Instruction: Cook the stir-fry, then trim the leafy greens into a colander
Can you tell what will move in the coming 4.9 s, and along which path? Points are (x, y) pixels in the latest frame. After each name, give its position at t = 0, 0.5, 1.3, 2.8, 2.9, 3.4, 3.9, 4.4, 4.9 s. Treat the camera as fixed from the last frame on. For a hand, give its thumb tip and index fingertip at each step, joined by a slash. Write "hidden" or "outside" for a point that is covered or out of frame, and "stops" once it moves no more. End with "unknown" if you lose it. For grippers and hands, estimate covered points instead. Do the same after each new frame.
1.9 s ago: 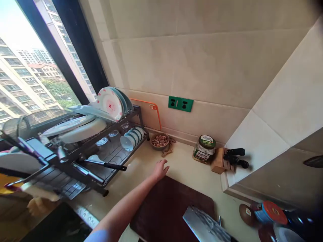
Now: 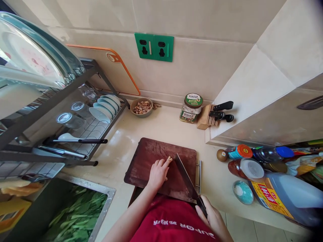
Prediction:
steel cleaver with black handle: (188, 179) (184, 181) (193, 190) (190, 174) (192, 171) (191, 164) (180, 170) (176, 162) (174, 162)
knobby ginger root: (167, 164) (168, 165) (166, 178) (164, 171) (164, 171) (169, 165) (160, 170) stops
left hand: (167, 168)/(172, 159) (169, 171)/(172, 159) (175, 161)/(176, 159) outside (140, 231)/(141, 222) (168, 170)/(171, 168) (172, 167)/(174, 166) stops
right hand: (198, 205)/(196, 197) (194, 206)/(192, 200) (215, 221)/(208, 206) (193, 186)/(197, 186) (196, 182)/(200, 184) (198, 179)/(197, 174) (193, 188)/(190, 183) (185, 178)/(184, 177) (182, 177)/(182, 176)

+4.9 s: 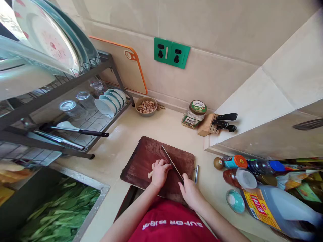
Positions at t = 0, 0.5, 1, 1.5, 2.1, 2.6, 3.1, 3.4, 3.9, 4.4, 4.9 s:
steel cleaver with black handle: (173, 164) (170, 159) (170, 161) (170, 160) (170, 158) (169, 161) (170, 161) (167, 159) (168, 160) (168, 160) (170, 162)
knobby ginger root: (158, 171) (157, 172) (157, 172) (158, 173) hidden hidden hidden (163, 173) (164, 172) (165, 175) (168, 176)
right hand: (180, 179)/(180, 179) (178, 178)/(178, 176) (178, 178)/(177, 176) (175, 178)/(175, 176) (176, 178)/(176, 176) (176, 179)/(175, 176) (174, 181)/(174, 178) (172, 178)/(172, 175) (173, 179)/(174, 178) (172, 179)/(173, 177) (175, 179)/(176, 179)

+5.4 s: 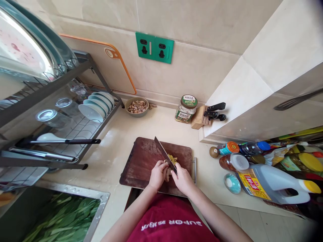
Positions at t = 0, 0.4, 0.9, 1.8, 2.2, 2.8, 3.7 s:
steel cleaver with black handle: (166, 155) (166, 150) (163, 149) (173, 176) (175, 178) (195, 184) (176, 172)
knobby ginger root: (168, 172) (166, 170) (165, 168) (155, 171) stops
left hand: (167, 166)/(171, 166) (166, 166)/(170, 166) (166, 165)/(169, 166) (149, 158)/(150, 156) (180, 167)/(184, 169) (168, 170)/(175, 153) (170, 171)/(176, 152)
right hand: (174, 170)/(173, 168) (171, 167)/(171, 165) (170, 167)/(170, 165) (196, 188)/(191, 183) (191, 179)/(186, 178) (197, 201)/(195, 208) (175, 186)/(175, 190)

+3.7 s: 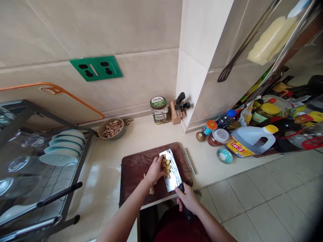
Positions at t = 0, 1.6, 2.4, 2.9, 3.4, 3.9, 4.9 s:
steel cleaver with black handle: (172, 173) hidden outside outside outside outside outside
yellow ginger slices: (166, 166) outside outside stops
left hand: (166, 175)/(165, 155) outside outside outside outside outside outside

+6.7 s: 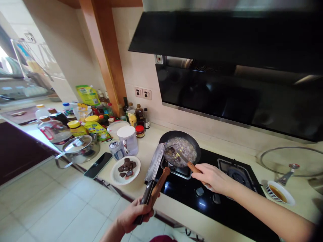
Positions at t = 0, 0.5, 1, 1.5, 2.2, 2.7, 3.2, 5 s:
spatula with wooden handle: (185, 161) (184, 161) (193, 145) (183, 151) (193, 148) (196, 147) (196, 155) (182, 146)
right hand: (204, 179)/(196, 182) (192, 171)/(188, 170) (196, 139)/(194, 143) (191, 163)/(186, 162) (200, 142)/(197, 144) (202, 144)/(200, 146) (211, 165)/(206, 162) (192, 143)/(190, 144)

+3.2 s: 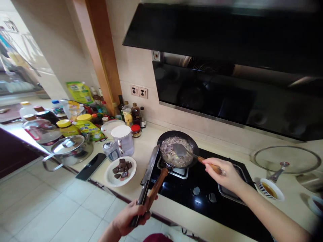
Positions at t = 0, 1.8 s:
spatula with wooden handle: (193, 155) (182, 147)
right hand: (208, 166)/(203, 162) (189, 143)/(188, 144)

